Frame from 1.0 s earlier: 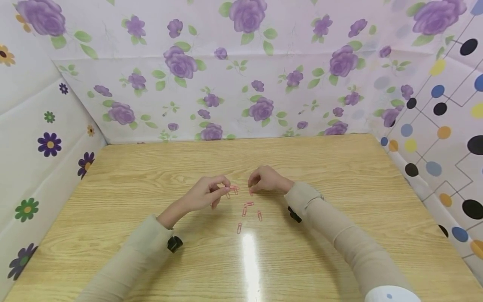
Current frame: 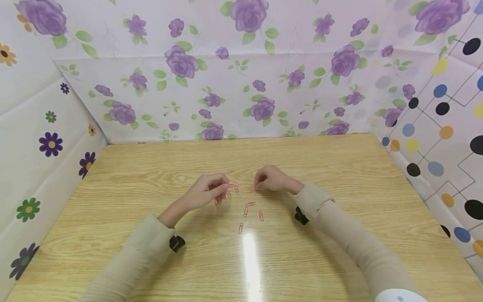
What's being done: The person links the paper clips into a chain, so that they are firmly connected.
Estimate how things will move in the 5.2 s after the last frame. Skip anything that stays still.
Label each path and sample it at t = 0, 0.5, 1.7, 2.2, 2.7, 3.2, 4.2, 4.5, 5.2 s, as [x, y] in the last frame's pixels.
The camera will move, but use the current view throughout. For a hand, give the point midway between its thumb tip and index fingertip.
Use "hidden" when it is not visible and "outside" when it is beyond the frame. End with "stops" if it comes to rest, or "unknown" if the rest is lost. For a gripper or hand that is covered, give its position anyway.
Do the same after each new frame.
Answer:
pink paper clip: [253, 190] [257, 182] [250, 182] [248, 183] [248, 182] [250, 180] [240, 182] [236, 184] [236, 184]
left hand: [226, 187] [229, 189] [235, 186] [236, 185] [236, 185] [232, 185] [232, 185] [230, 187] [228, 187]
right hand: [253, 186] [257, 182] [250, 181] [249, 181] [249, 181] [251, 179] [242, 180] [249, 183] [257, 210]

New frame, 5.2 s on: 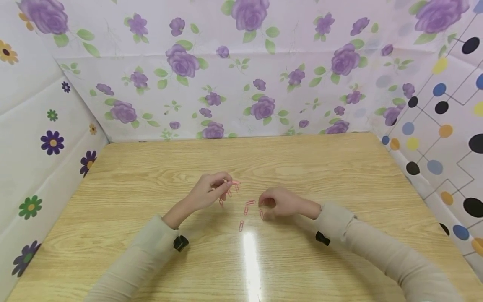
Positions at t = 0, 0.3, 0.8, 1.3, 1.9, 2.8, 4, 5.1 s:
pink paper clip: [261, 214] [261, 214] [263, 212] [264, 208] [267, 201] [269, 182] [259, 178] [249, 179]
right hand: [258, 209] [257, 211] [260, 211] [261, 208] [263, 200] [267, 183] [260, 180] [253, 181]

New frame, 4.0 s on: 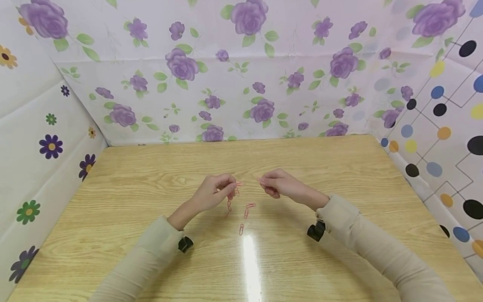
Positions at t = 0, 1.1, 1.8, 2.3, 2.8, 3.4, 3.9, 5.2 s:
pink paper clip chain: [230, 197] [232, 199] [231, 197] [229, 201] [229, 201] [224, 202] [222, 203] [221, 207]
pink paper clip: [259, 180] [249, 182] [251, 183] [249, 186] [245, 188] [241, 188] [238, 188] [238, 190]
pink paper clip: [251, 206] [251, 206] [251, 206] [251, 206] [251, 206] [251, 206] [250, 205] [258, 189]
right hand: [260, 183] [253, 184] [254, 183] [250, 185] [248, 189] [253, 198] [248, 204] [255, 189]

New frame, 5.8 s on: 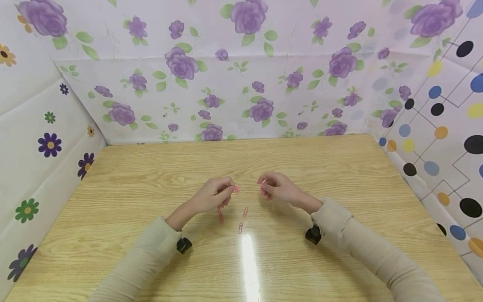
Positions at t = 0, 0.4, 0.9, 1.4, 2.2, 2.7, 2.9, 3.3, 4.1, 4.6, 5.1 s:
pink paper clip: [263, 183] [266, 184] [266, 184] [260, 187] [248, 188] [252, 185] [252, 184] [247, 186] [237, 187] stops
left hand: [231, 191] [232, 191] [231, 191] [233, 190] [238, 189] [236, 188] [235, 189] [241, 189] [231, 190] stops
right hand: [257, 184] [258, 187] [260, 188] [258, 186] [249, 188] [253, 185] [253, 184] [248, 186] [246, 183] [237, 184] [233, 188]

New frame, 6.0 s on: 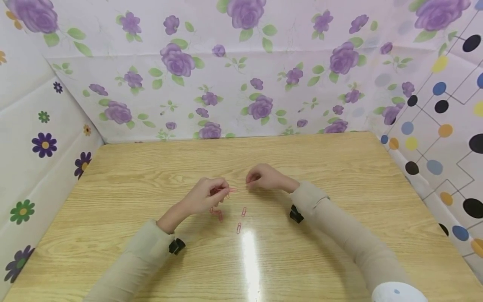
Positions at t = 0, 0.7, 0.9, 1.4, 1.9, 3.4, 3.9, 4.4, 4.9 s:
pink paper clip: [232, 190] [234, 192] [235, 192] [235, 190] [236, 190] [236, 191] [240, 191] [243, 189] [243, 188]
pink paper clip: [248, 185] [261, 184] [264, 184] [264, 180] [265, 184] [267, 183] [261, 186] [253, 185] [247, 187]
left hand: [226, 193] [228, 194] [229, 194] [229, 194] [230, 194] [231, 194] [235, 194] [236, 191] [237, 189]
right hand: [244, 184] [256, 181] [259, 179] [261, 178] [263, 181] [262, 182] [260, 186] [254, 187] [251, 187]

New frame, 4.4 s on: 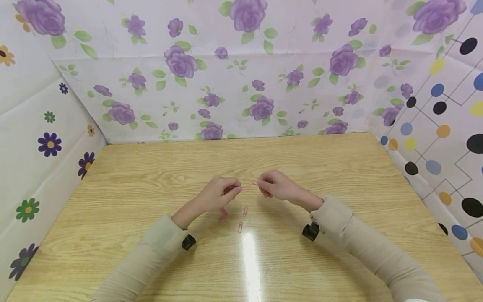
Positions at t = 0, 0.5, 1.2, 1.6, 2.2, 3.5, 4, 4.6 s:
pink paper clip: [255, 183] [250, 185] [249, 185] [249, 185] [246, 182] [244, 187] [238, 189] [232, 189]
left hand: [238, 190] [239, 188] [239, 189] [237, 189] [232, 187] [235, 190] [232, 191] [225, 192]
right hand: [256, 186] [252, 187] [252, 187] [252, 186] [249, 185] [247, 185] [248, 203] [242, 209]

